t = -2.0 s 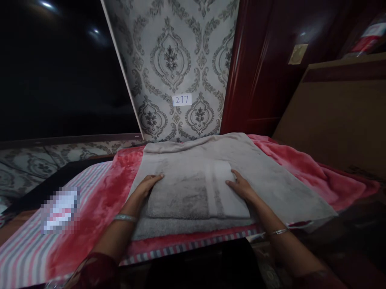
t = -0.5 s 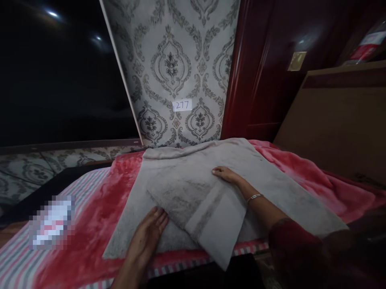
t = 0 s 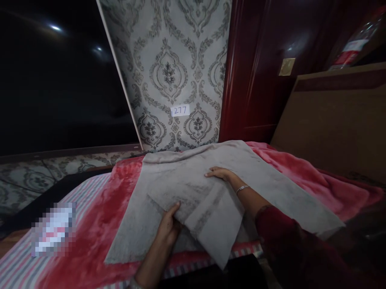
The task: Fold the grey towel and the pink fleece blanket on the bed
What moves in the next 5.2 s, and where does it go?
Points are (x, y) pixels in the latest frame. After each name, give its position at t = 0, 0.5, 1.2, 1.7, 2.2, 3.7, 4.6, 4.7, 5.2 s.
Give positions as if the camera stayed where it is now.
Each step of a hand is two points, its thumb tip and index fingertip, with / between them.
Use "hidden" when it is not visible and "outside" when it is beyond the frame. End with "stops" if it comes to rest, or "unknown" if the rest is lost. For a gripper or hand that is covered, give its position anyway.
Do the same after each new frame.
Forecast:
small folded grey towel with a stripe band: (198, 207) (192, 216) (195, 193) (198, 196) (259, 189) hidden hidden hidden hidden
left hand: (181, 203)/(178, 197) (164, 210)/(165, 204) (169, 176)/(168, 168) (179, 183)/(168, 172) (217, 164)/(219, 151) outside outside outside (194, 196)/(197, 182)
right hand: (203, 176)/(205, 172) (201, 182)/(201, 181) (219, 169)/(215, 160) (219, 183)/(221, 169) (311, 195)/(317, 167) unknown

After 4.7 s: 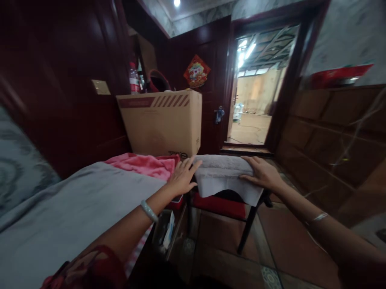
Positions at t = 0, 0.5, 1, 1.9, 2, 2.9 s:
small folded grey towel with a stripe band: (224, 172) (222, 183) hidden hidden hidden hidden
large plain grey towel: (72, 213) (72, 213) (72, 213) (72, 213) (72, 213) (16, 287)
left hand: (193, 184)/(200, 162) outside outside unknown
right hand: (239, 175)/(240, 158) (208, 198)/(203, 174) (79, 284)/(77, 264) (82, 243)/(75, 237) (91, 212)/(88, 206) (113, 171)/(118, 170)

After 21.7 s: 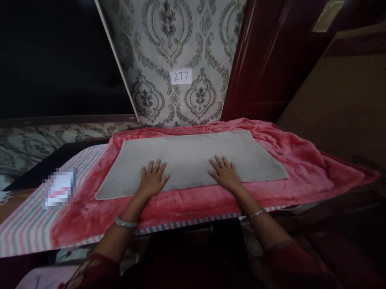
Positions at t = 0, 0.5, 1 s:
left hand: (167, 175)/(165, 163) (180, 165)/(180, 156) (183, 142)/(183, 136)
right hand: (208, 171)/(208, 160) (217, 158)/(216, 150) (224, 137)/(223, 132)

